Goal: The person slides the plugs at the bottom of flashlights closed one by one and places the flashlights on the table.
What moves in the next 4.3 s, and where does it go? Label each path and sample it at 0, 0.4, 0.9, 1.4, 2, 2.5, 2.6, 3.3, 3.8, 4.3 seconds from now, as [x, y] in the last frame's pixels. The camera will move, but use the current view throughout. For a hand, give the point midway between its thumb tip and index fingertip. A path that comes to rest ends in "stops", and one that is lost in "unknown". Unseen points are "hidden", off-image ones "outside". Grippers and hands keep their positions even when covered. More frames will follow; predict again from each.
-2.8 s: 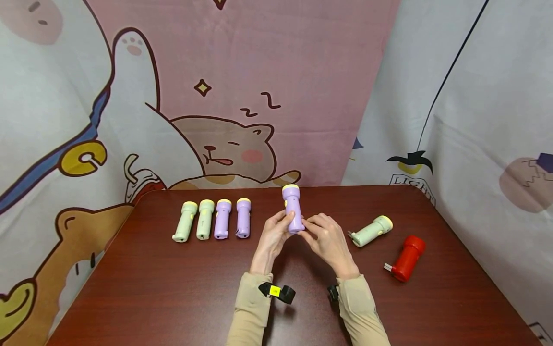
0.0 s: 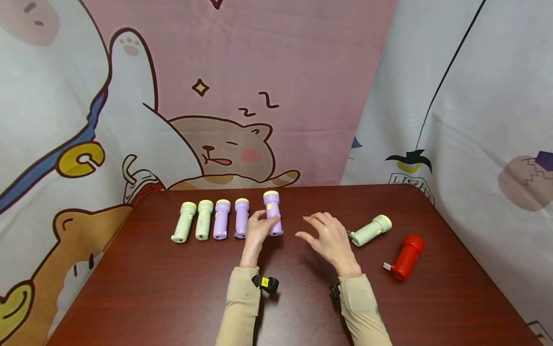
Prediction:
purple flashlight: [273, 213] [266, 214] [264, 216] stops
left hand: [277, 215] [269, 217] [270, 222] [267, 220] [260, 213] [261, 214] [261, 214] [297, 208] [341, 216] [370, 231]
right hand: [303, 228] [304, 227] [305, 226] [306, 226] [310, 225] [312, 223] [313, 223] [342, 219] [385, 219] [413, 227]

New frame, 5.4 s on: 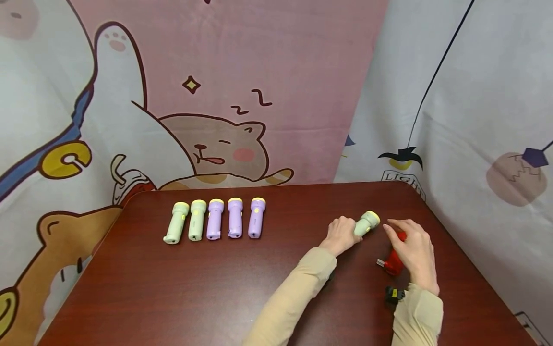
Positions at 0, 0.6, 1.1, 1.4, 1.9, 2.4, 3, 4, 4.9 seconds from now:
pale green flashlight: [362, 227] [351, 214] [342, 204] [335, 200] [323, 196] [316, 198] stops
left hand: [361, 237] [352, 223] [342, 211] [335, 207] [320, 200] [315, 202] [317, 204] stops
right hand: [391, 224] [375, 222] [358, 221] [347, 222] [334, 220] [328, 220] [325, 221] stops

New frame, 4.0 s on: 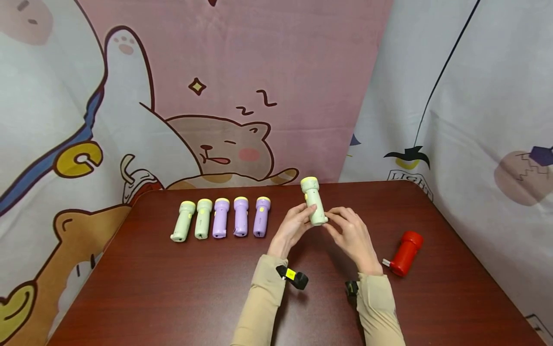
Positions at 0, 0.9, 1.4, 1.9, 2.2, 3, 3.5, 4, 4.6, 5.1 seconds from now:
pale green flashlight: [314, 201] [316, 202] [317, 201] [317, 202] [317, 201] [317, 202] [317, 202] [312, 204] [290, 210] [286, 216]
left hand: [321, 206] [323, 206] [323, 206] [324, 207] [324, 207] [325, 207] [324, 208] [320, 210] [295, 213] [290, 220]

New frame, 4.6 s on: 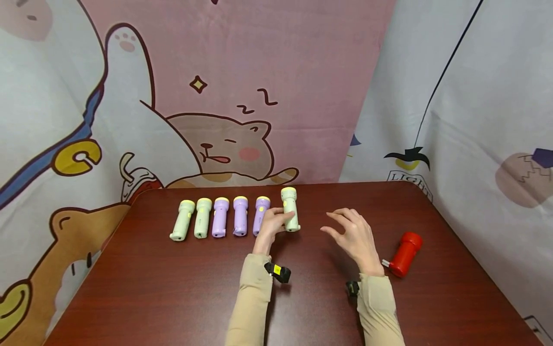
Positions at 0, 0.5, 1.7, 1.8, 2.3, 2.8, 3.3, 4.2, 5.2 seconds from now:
red flashlight: [405, 255] [405, 255] [405, 255] [405, 255] [405, 255] [405, 255] [403, 253] [398, 247] [355, 216]
left hand: [295, 213] [290, 220] [283, 212] [284, 209] [289, 204] [295, 207] [298, 210] [296, 210] [322, 220]
right hand: [328, 224] [332, 222] [335, 221] [335, 221] [347, 215] [405, 227] [414, 251] [406, 248] [358, 216]

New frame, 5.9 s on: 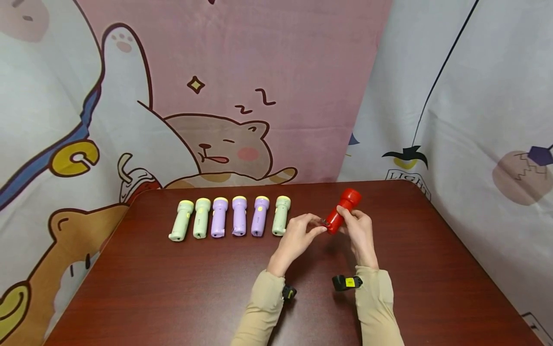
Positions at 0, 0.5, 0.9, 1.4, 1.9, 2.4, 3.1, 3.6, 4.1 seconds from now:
red flashlight: [342, 210] [340, 210] [339, 209] [337, 208] [337, 208] [337, 209] [335, 207] [334, 207] [329, 205]
right hand: [344, 209] [341, 208] [340, 207] [338, 207] [339, 207] [339, 207] [336, 205] [335, 205] [330, 203]

